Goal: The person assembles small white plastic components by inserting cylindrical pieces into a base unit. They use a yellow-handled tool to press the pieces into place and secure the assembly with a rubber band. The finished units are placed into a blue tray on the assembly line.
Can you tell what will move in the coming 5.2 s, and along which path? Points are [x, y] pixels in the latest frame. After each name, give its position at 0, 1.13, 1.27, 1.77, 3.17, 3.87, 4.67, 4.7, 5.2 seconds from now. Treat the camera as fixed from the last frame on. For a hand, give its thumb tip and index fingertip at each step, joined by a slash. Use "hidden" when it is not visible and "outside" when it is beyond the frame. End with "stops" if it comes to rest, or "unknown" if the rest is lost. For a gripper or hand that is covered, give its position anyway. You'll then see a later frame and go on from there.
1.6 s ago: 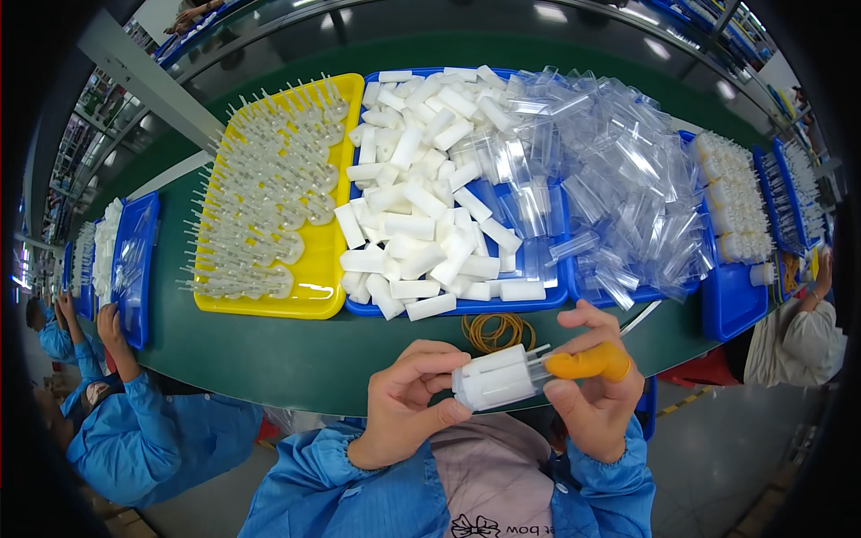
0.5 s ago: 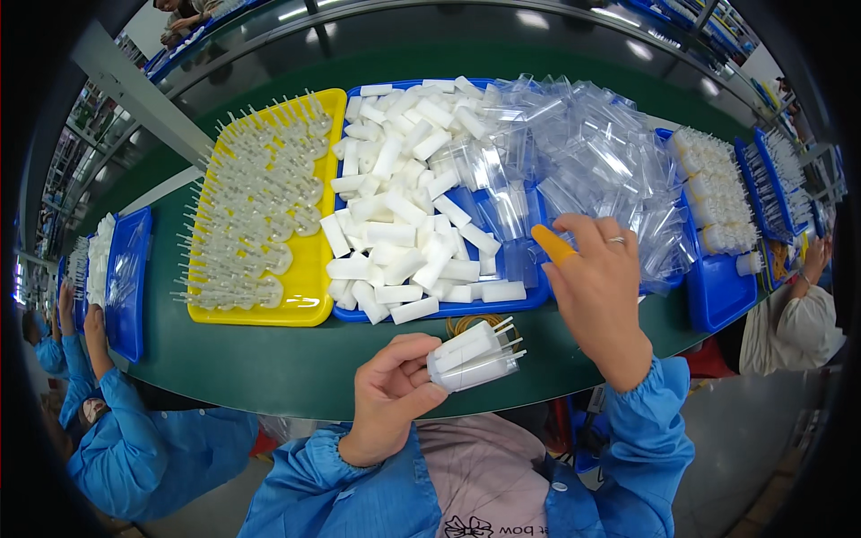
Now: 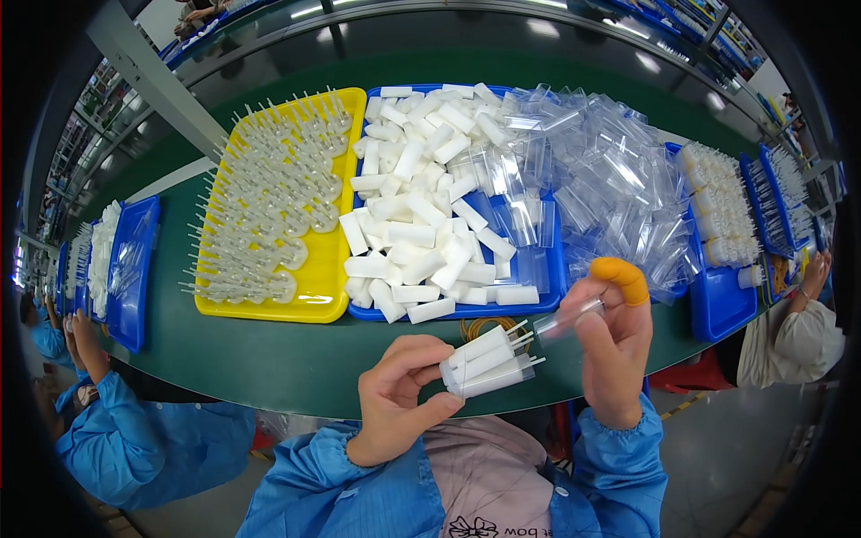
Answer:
white cylindrical pronged assembly: [484, 363] [500, 374] [502, 377] [490, 367] [485, 374] [484, 371] [480, 365] [480, 365] [466, 365]
clear plastic sleeve: [568, 319] [535, 354] [539, 357] [540, 343] [494, 370] [488, 367] hidden hidden hidden
left hand: [460, 402]/[448, 351] [474, 409]/[498, 386] [481, 410]/[494, 378] [485, 413]/[455, 372] [459, 377]/[482, 346] [452, 372]/[490, 350] [454, 371]/[494, 355] [455, 371]/[495, 355] [472, 402]/[471, 342]
right hand: [577, 320]/[595, 265] [528, 333]/[538, 331] [527, 351]/[536, 335] [475, 427]/[550, 324] [471, 410]/[485, 350] [483, 408]/[506, 328] [484, 404]/[505, 330] [484, 404]/[504, 332] [547, 359]/[573, 303]

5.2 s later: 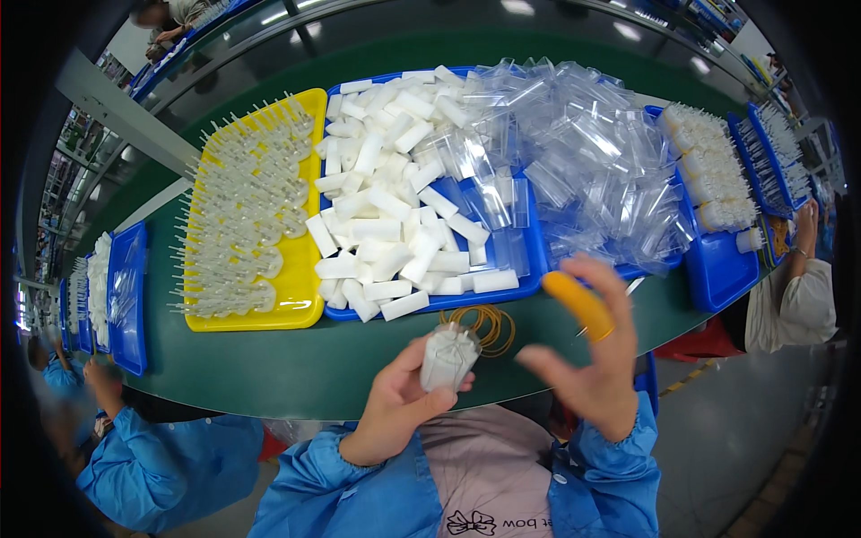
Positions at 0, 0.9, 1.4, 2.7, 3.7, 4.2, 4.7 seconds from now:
white cylindrical pronged assembly: [448, 358] [463, 371] [461, 375] [468, 411] [454, 415] [375, 380] [384, 380]
clear plastic sleeve: hidden [548, 349] [534, 362] [491, 404] hidden hidden hidden
left hand: [456, 396]/[453, 334] [442, 393]/[440, 344] [438, 401]/[438, 346] [433, 391]/[491, 370] [464, 439]/[500, 396] [406, 396]/[409, 351] [432, 401]/[414, 355]
right hand: [530, 347]/[551, 286] [572, 359]/[587, 308] [559, 376]/[561, 359] [521, 431]/[515, 410] [462, 447]/[423, 443] [498, 339]/[511, 326] [503, 325]/[510, 321]

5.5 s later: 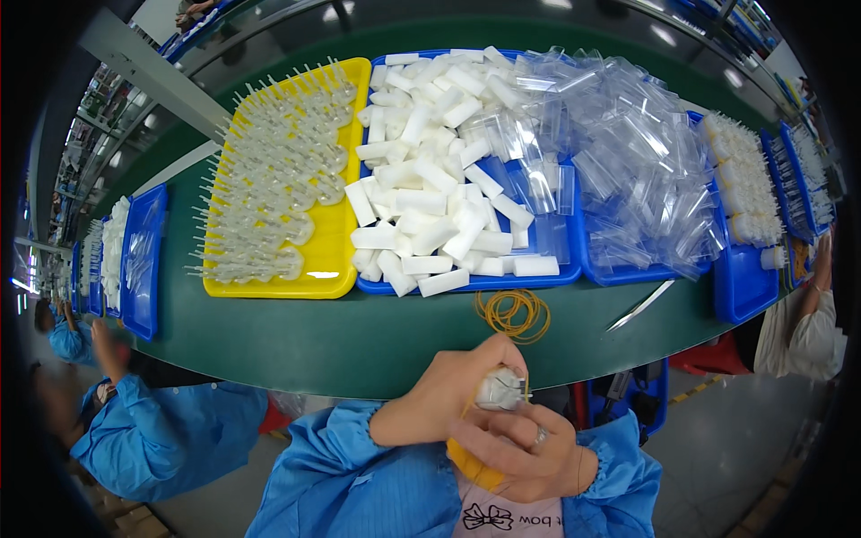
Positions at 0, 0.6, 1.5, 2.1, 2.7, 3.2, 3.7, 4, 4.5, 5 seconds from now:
white cylindrical pronged assembly: [499, 390] [441, 370] [496, 398] [472, 354] [475, 357] [491, 368] [490, 377] [497, 378] stops
yellow rubber band: [470, 403] [501, 355] [479, 398] [471, 362] [471, 370] [486, 379] [486, 389] [491, 387] stops
metal tweezers: [640, 305] [640, 305] [640, 305] [628, 339] [668, 344] [586, 317] [597, 339] [605, 329] [600, 338] [610, 350]
left hand: [514, 414]/[515, 375] [474, 421]/[482, 368] [503, 408]/[515, 321] [483, 367]/[492, 301] [494, 387]/[498, 329] [519, 399]/[512, 336] [513, 407]/[509, 346] [514, 408]/[516, 343] stops
right hand: [478, 449]/[471, 442] [509, 419]/[509, 391] [497, 418]/[510, 364] [603, 377]/[626, 339] [646, 342]/[643, 334] [571, 327]/[556, 316] [553, 356]/[546, 348] [566, 345]/[552, 340] [565, 349]/[552, 345] [576, 359]/[563, 351]

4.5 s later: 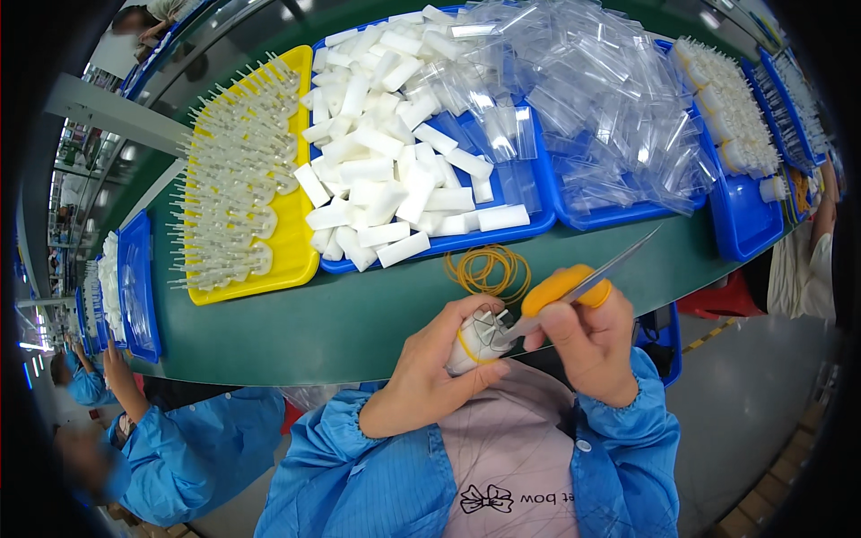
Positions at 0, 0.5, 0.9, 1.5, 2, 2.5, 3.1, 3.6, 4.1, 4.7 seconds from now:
yellow rubber band: [471, 351] [476, 352] [485, 346] [488, 345] [472, 358] [485, 359] [480, 351] [480, 355] stops
metal tweezers: [579, 289] [590, 302] [581, 290] [587, 317] [613, 296] [612, 295] [577, 285] [585, 289] [591, 287] [598, 305]
left hand: [507, 369]/[492, 302] [508, 372]/[499, 306] [511, 362]/[503, 299] [513, 362]/[505, 298] [503, 388]/[493, 307] [453, 316]/[513, 317] [501, 366]/[502, 296] [500, 372]/[508, 307] [498, 373]/[511, 313] [493, 370]/[508, 315]
right hand: [542, 306]/[528, 302] [554, 316]/[540, 308] [538, 311]/[529, 303] [546, 324]/[535, 311] [599, 304]/[579, 293] [598, 305]/[578, 294] [549, 300]/[535, 289] [562, 301]/[546, 290] [569, 303]/[551, 292] [557, 319]/[544, 305]

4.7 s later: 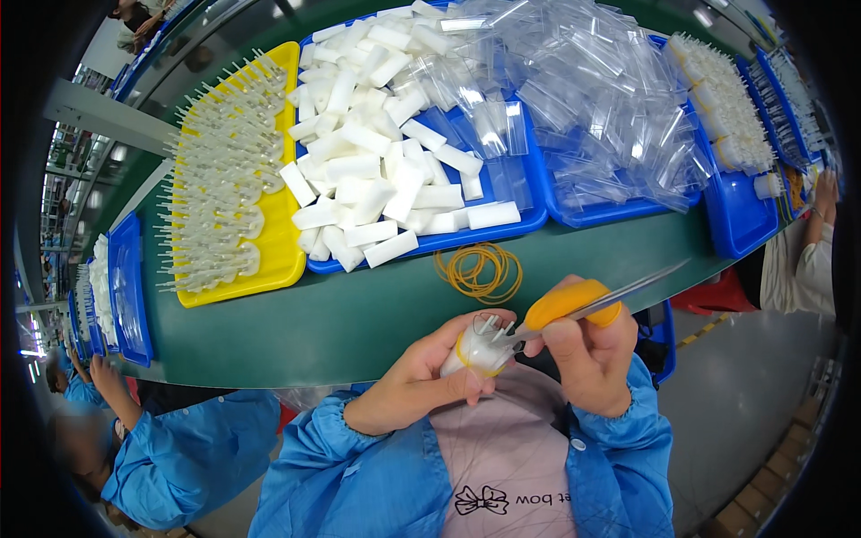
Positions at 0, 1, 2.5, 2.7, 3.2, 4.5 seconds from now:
white cylindrical pronged assembly: [479, 350] [451, 342] [463, 337] [465, 341] [463, 337] [473, 335]
yellow rubber band: [470, 359] [454, 346] [467, 334] [468, 332] [467, 337] [474, 336]
metal tweezers: [595, 305] [643, 290] [605, 251] stops
left hand: [486, 371]/[501, 314] [430, 338]/[477, 300] [451, 340]/[469, 278] [444, 335]/[474, 285] [455, 350]/[469, 281] [458, 340]/[470, 275]
right hand: [551, 320]/[537, 305] [606, 273]/[608, 253] [473, 382]/[489, 299] [478, 385]/[493, 293] [479, 379]/[484, 296] [492, 371]/[491, 296]

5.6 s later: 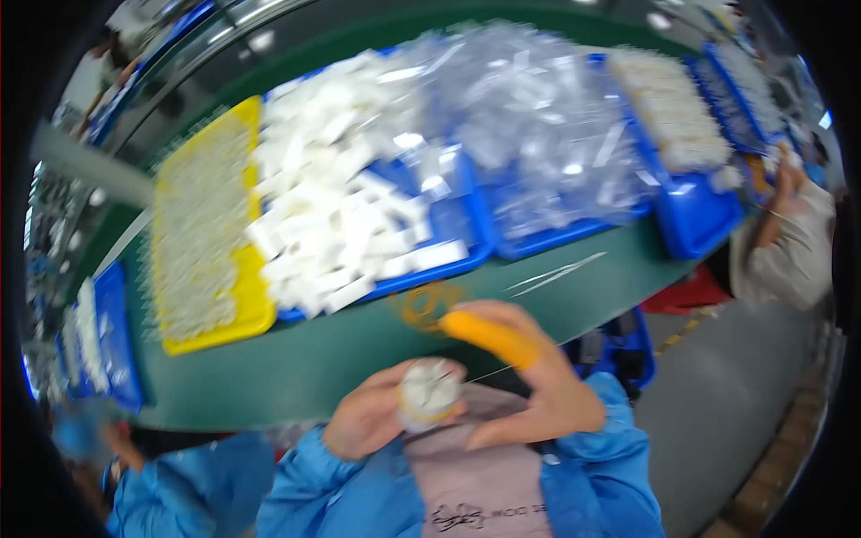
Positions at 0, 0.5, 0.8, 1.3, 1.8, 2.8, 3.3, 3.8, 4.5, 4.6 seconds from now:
white cylindrical pronged assembly: [429, 394] [726, 204] [715, 185] [713, 182] [722, 181] stops
yellow rubber band: [429, 418] [732, 206] hidden hidden hidden hidden hidden hidden hidden hidden
plastic base with bare prongs: hidden hidden hidden hidden hidden [214, 334] [440, 385] [444, 388] [443, 392] [448, 385]
small white plastic insert: hidden hidden hidden hidden hidden [421, 197] [509, 327] [507, 329] [500, 331] [484, 347]
left hand: [396, 392]/[449, 362] [376, 373]/[373, 342] [379, 368]/[386, 359] [335, 365]/[342, 348] [237, 311]/[232, 309] [228, 359]/[207, 352] [418, 414]/[427, 396] [424, 419]/[433, 400] stops
right hand: [462, 433]/[447, 331] [735, 212]/[746, 200] [721, 192]/[741, 193] [716, 190]/[731, 181] [617, 232]/[630, 191] [443, 208]/[432, 190] [530, 306]/[523, 291] [522, 312]/[520, 290] [515, 313]/[513, 297] [500, 327]/[498, 308]

